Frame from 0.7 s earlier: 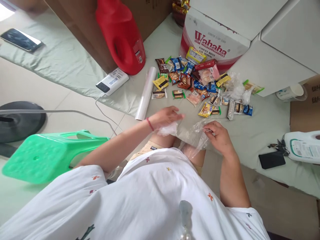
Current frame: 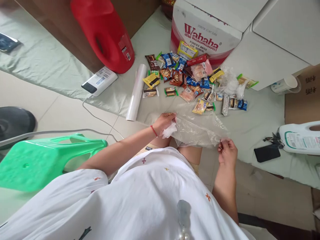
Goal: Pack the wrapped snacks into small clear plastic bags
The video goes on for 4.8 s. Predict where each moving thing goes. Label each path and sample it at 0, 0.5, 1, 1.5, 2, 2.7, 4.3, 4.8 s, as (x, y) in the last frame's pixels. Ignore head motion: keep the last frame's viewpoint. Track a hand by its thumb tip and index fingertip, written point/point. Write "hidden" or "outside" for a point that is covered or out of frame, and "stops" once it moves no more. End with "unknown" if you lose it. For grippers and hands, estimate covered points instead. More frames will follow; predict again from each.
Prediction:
clear plastic bag: (199, 129) (198, 131) (187, 131) (192, 131) (184, 133) (182, 126) (184, 122) (185, 122)
crumpled clear plastic bag: (170, 130) (167, 136) hidden hidden hidden hidden hidden hidden
clear plastic bag: (170, 130) (167, 136) hidden hidden hidden hidden hidden hidden
left hand: (179, 113)/(176, 121) (178, 118)/(176, 129) (162, 117)/(162, 115) (172, 131)/(175, 131) (172, 129)/(174, 129) (172, 123)/(174, 108) (169, 122)/(170, 111) (169, 122)/(171, 110)
right hand: (222, 137)/(224, 140) (217, 130)/(217, 129) (208, 114)/(210, 116) (221, 114)/(222, 114) (179, 119)/(179, 119) (176, 96)/(172, 93) unknown

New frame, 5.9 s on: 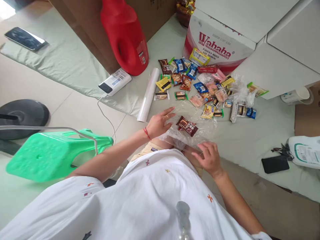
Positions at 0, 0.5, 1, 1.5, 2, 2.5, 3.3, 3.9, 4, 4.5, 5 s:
clear plastic bag: (191, 127) (190, 126) (189, 123) (191, 127) (189, 132) (189, 132) (196, 137) (198, 139) (198, 139) (196, 134) (192, 134)
brown snack packets: (187, 126) (187, 126) (187, 126) (188, 122) (186, 127) (182, 125) (195, 130) (196, 131) (196, 131) (196, 134) (193, 133)
left hand: (172, 123)/(176, 115) (161, 136)/(169, 134) (168, 114)/(166, 112) (181, 125)/(184, 120) (184, 128)/(189, 127) (177, 115)/(168, 109) (188, 135)/(193, 127) (187, 138)/(193, 125) (188, 138)/(193, 125) (189, 137)/(194, 135) (191, 132)/(190, 124)
right hand: (195, 150)/(196, 141) (205, 143)/(202, 142) (210, 128)/(210, 127) (197, 112)/(199, 106) (191, 124)/(189, 124) (187, 133)/(181, 130) (204, 130)/(199, 127) (204, 150)/(207, 136) (206, 150)/(203, 141) (198, 130)/(197, 130) (193, 128)/(196, 129)

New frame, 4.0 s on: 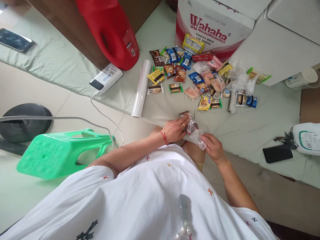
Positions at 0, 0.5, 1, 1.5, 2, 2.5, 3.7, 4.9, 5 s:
clear plastic bag: (194, 131) (193, 126) (189, 127) (190, 128) (192, 125) (191, 126) (195, 120) (283, 87) (283, 87)
brown snack packets: (189, 123) (191, 125) (188, 125) (190, 126) (192, 125) (193, 126) (195, 119) (283, 87) (283, 87)
crumpled clear plastic bag: hidden hidden (179, 137) (179, 136) (181, 134) (182, 133) (184, 139) (170, 136) (167, 136)
clear plastic bag: hidden hidden (180, 137) (180, 136) (182, 134) (182, 133) (184, 139) (168, 137) (165, 136)
left hand: (185, 131)/(189, 118) (186, 130)/(192, 128) (187, 125)/(186, 117) (190, 122)/(186, 120) (191, 118)/(186, 118) (187, 120)/(190, 117) (195, 128)/(192, 128) (174, 121)/(170, 125) (170, 120)/(169, 124)
right hand: (204, 142)/(200, 133) (194, 122)/(194, 122) (189, 121)/(192, 122) (190, 120)/(191, 120) (196, 120)/(195, 125) (196, 120)/(195, 125) (199, 125)/(197, 123) unknown

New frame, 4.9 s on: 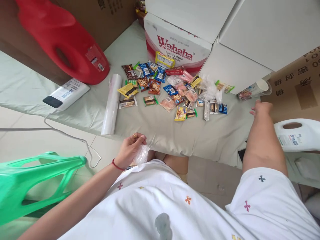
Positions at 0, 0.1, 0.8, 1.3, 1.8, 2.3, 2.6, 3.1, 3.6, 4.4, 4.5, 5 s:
crumpled clear plastic bag: (141, 154) (138, 154) (171, 143) (168, 139) (193, 128) (224, 78) (218, 83) stops
clear plastic bag: (141, 154) (138, 154) (169, 143) (165, 139) (162, 139) (156, 144) (157, 138) (174, 132) (163, 134) (173, 142) stops
left hand: (147, 136)/(145, 140) (142, 135)/(143, 140) (166, 140)/(162, 138) (165, 138)/(162, 138) (159, 141)/(156, 139) (150, 144)/(148, 144) (155, 141)/(153, 140) (157, 137)/(155, 136) (153, 132)/(152, 132) (167, 138)/(162, 127) (173, 140)/(170, 128) (171, 133)/(170, 128)

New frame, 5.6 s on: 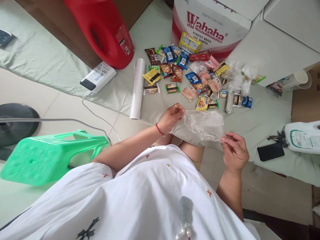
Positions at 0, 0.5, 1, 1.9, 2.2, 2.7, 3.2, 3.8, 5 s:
clear plastic bag: (204, 125) (191, 134) (185, 136) (193, 132) (191, 128) (192, 128) (190, 129) (187, 134) (202, 123)
left hand: (188, 110)/(182, 113) (175, 117)/(171, 118) (184, 119)/(178, 111) (187, 121)/(177, 127) (179, 115)/(173, 122) (181, 106)/(183, 111) (179, 111)/(184, 109) (180, 119)/(192, 121) (175, 123)/(181, 115)
right hand: (221, 141)/(221, 140) (215, 135)/(214, 132) (202, 134)/(199, 133) (206, 130)/(210, 121) (212, 127)/(214, 127) (220, 138)/(221, 139) (207, 126)/(204, 123) (209, 129)/(203, 121) (207, 113)/(207, 114)

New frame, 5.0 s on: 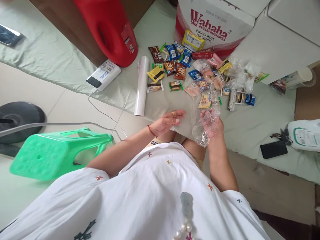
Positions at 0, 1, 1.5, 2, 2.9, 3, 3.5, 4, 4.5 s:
clear plastic bag: (206, 120) (200, 122) (197, 120) (192, 122) (194, 122) (192, 121) (191, 120) (192, 121) hidden
blue snack packet: (195, 75) (195, 75) (195, 75) (195, 75) (195, 75) (195, 75) (194, 74) (214, 68) (206, 71)
left hand: (180, 119)/(185, 112) (186, 103)/(182, 110) (185, 111)/(181, 114) (170, 112)/(168, 105) (179, 114)/(182, 106) (174, 114)/(178, 106) stops
right hand: (211, 110)/(211, 111) (229, 118)/(219, 119) (212, 125)/(213, 126) (211, 135)/(213, 137) (212, 132)/(214, 130) (221, 122)/(221, 123) (193, 78)/(199, 74) (212, 71)/(217, 70) (202, 79)/(210, 78)

